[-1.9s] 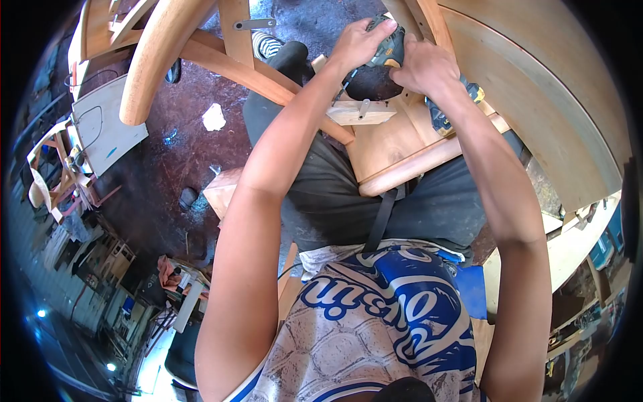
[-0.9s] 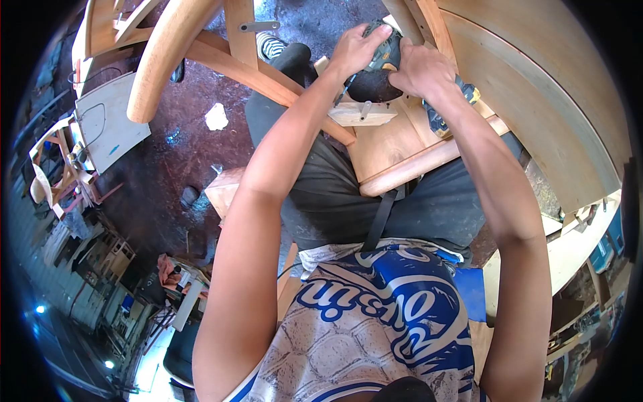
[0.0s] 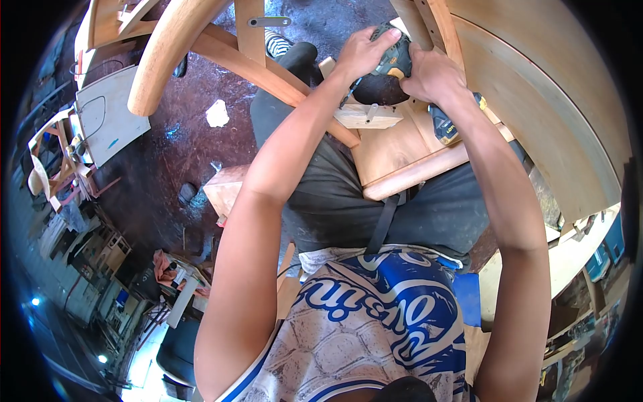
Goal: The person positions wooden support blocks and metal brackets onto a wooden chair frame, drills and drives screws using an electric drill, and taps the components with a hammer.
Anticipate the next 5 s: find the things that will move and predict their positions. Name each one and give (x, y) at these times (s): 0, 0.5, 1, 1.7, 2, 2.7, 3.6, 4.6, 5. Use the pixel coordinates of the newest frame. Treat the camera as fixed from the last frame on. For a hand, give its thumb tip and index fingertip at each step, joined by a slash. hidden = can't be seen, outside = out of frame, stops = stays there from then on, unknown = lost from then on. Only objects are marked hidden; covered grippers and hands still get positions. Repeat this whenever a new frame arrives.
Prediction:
cordless drill: (396, 58) (419, 54) (421, 58) (416, 58) (415, 59) (400, 66) (417, 58) (414, 65) (415, 64)
left hand: (398, 33)/(388, 37) (421, 36)/(414, 33) (419, 32)/(418, 31) (414, 33)/(413, 33) (410, 33)/(410, 31) (392, 36)/(386, 35) (420, 32)/(409, 28) (415, 39)/(408, 41) (415, 40)/(406, 42)
right hand: (414, 79)/(419, 61) (441, 77)/(443, 56) (433, 82)/(448, 64) (427, 86)/(441, 65) (428, 85)/(441, 64) (412, 81)/(416, 77) (432, 82)/(434, 82) stops

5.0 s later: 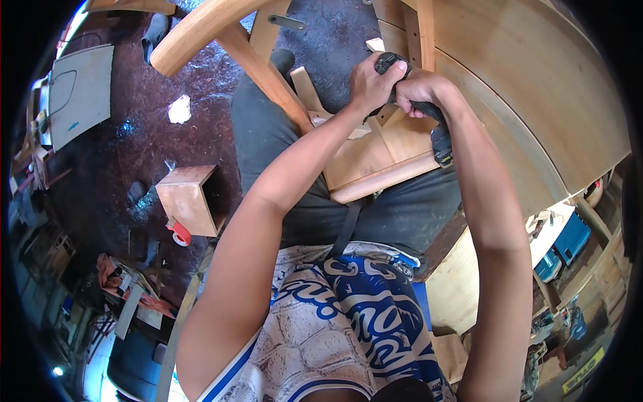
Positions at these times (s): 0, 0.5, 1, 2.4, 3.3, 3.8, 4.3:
left hand: (404, 65)/(393, 64) (405, 67)/(394, 65) (407, 68)/(398, 68) (402, 71)/(393, 71) (405, 67)/(394, 67) (359, 73)/(356, 49) (367, 86)/(370, 60)
right hand: (408, 105)/(408, 104) (409, 108)/(407, 107) (409, 107)/(408, 108) (407, 110)/(405, 110) (407, 111)/(406, 110) (412, 104)/(408, 103) (386, 102)/(385, 103)

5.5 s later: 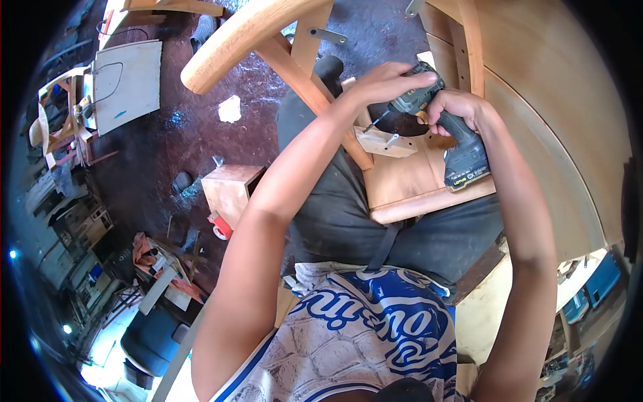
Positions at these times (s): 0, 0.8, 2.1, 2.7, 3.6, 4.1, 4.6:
cordless drill: (430, 104) (428, 101) (435, 106) (505, 159) (528, 318) (545, 292) (545, 289)
wooden-handled hammer: hidden hidden hidden hidden hidden (559, 312) (555, 275)
wooden chair frame: (475, 70) (475, 70) (475, 70) (475, 70) (470, 48) (477, 68) (474, 59)
left hand: (429, 82)/(418, 80) (438, 77)/(426, 76) (436, 78)/(429, 76) (314, 99)/(325, 80) (412, 223)/(414, 199) (413, 224)/(421, 205) (412, 223)/(418, 202)
right hand: (429, 119)/(426, 122) (428, 117)/(428, 120) (427, 121)/(425, 124) (492, 166)/(488, 157) (521, 309)/(529, 307) (551, 283)/(550, 285) (530, 284)/(536, 288)

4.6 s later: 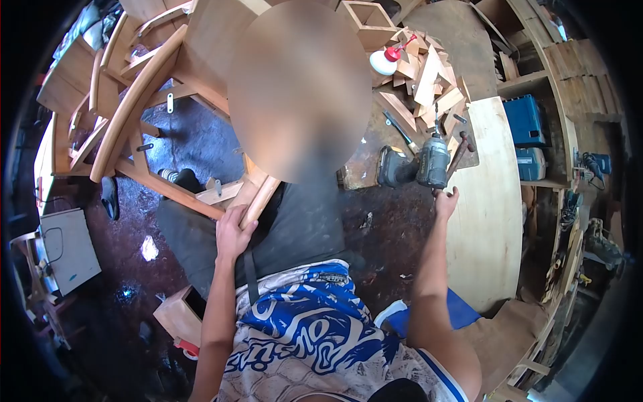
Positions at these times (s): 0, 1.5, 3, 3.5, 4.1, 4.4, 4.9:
wooden-handled hammer: (455, 161) (228, 188) (230, 198) (236, 169) (217, 196) (216, 190) (211, 190)
wooden chair frame: (221, 106) (232, 107) (236, 110) stops
left hand: (254, 224)/(246, 207) (214, 209)/(209, 200) (213, 208)/(209, 202) (205, 216)/(205, 202) (171, 197)/(159, 192) (168, 198)/(164, 194) (170, 198)/(166, 193)
right hand: (441, 191)/(453, 188) (253, 202)/(255, 199) (255, 215)/(250, 192) (264, 196)/(263, 171) (250, 212)/(247, 197) (248, 205)/(245, 192) (242, 213)/(238, 193)

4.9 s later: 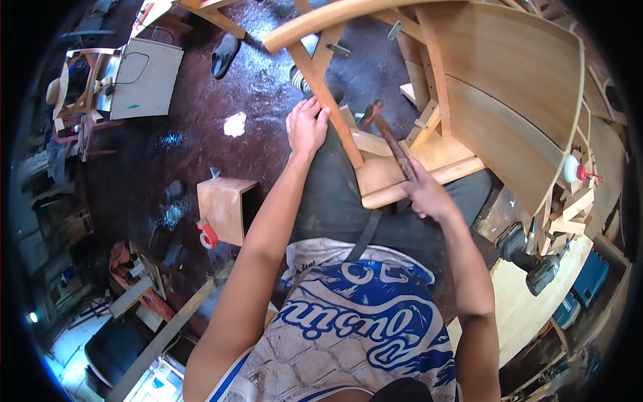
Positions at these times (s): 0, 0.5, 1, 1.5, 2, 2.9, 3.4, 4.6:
wooden-handled hammer: (395, 147) (512, 122) (442, 116) (412, 127) (395, 134) (438, 137) (416, 154) (487, 249)
left hand: (327, 110)/(323, 101) (327, 109)/(324, 100) (327, 112)/(325, 103) (328, 112)/(325, 102) (327, 116)/(324, 104) (333, 82)/(309, 78) (334, 83)/(309, 80) (314, 100)/(294, 89)
right hand: (406, 191)/(408, 165) (468, 175)/(502, 159) (433, 176)/(457, 141) (415, 187)/(430, 148) (405, 187)/(411, 154) (439, 188)/(450, 162) (424, 198)/(431, 172) (461, 285)/(473, 278)

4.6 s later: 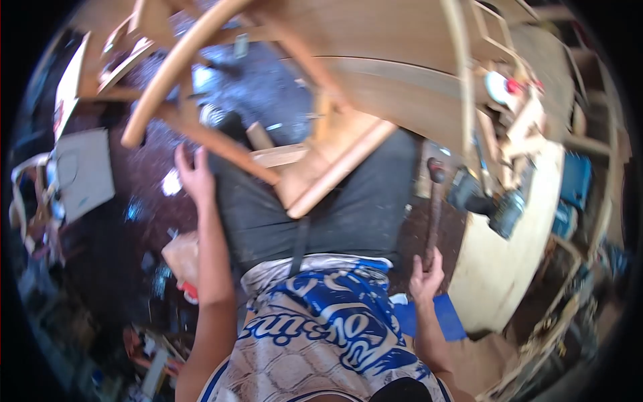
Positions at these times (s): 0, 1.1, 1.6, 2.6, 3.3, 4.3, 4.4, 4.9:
wooden-handled hammer: (434, 211) (431, 232) (492, 243) (488, 227) (474, 211) hidden hidden hidden
wooden chair frame: (316, 72) (316, 72) (316, 72) (316, 72) (316, 72) (266, 64) (266, 70) (268, 64)
left hand: (201, 148)/(183, 145) (213, 161)/(197, 152) (214, 161)/(203, 153) (220, 169)/(210, 160) (225, 168)/(214, 155) (143, 120)/(126, 111) (144, 118)/(127, 112) (129, 130)/(121, 118)
right hand: (419, 257)/(430, 246) (415, 272)/(422, 269) (465, 260)/(468, 264) (475, 233)/(479, 237) (471, 219)/(468, 216) (280, 117)/(281, 116) (288, 121)/(290, 117) (270, 116)/(273, 115)

